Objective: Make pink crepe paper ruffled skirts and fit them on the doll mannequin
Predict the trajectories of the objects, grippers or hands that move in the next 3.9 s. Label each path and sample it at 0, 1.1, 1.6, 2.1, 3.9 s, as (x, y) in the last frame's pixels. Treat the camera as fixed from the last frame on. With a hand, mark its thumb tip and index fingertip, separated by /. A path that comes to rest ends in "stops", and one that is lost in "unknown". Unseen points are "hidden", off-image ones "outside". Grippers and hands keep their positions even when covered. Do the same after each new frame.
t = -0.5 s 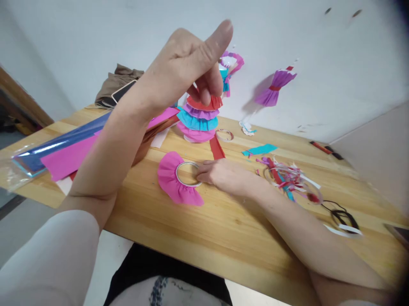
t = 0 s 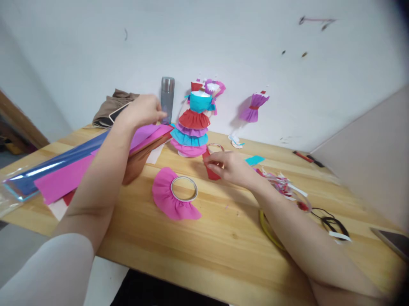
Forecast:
doll mannequin in tiered ruffled paper dress: (194, 123) (198, 118) (202, 138) (200, 150) hidden
left hand: (163, 118)/(158, 125) (155, 128)/(153, 131) (159, 126)/(158, 130) (157, 123)/(156, 127) (165, 128)/(155, 130)

